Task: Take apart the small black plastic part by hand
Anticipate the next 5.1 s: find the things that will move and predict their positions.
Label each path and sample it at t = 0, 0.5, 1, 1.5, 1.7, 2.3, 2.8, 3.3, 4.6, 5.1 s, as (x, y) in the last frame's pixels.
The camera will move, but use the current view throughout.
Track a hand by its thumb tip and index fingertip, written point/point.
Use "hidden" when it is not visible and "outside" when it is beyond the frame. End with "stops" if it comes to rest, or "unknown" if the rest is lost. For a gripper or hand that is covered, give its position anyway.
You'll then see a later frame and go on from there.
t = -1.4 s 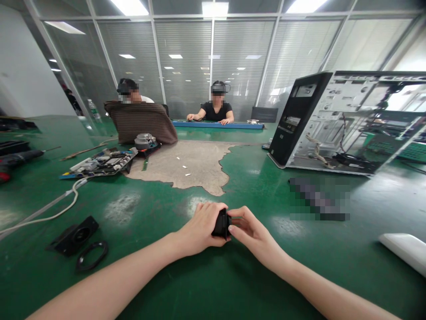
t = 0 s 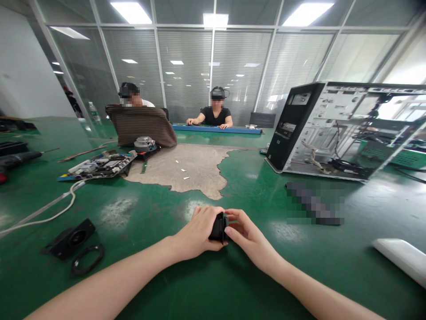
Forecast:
right hand: (235, 228)/(233, 219) (234, 229)/(233, 219) (233, 231)/(233, 218) (234, 230)/(234, 219) (234, 238)/(234, 223) (233, 239)/(234, 223) (234, 234)/(234, 223) (235, 229)/(232, 217) stops

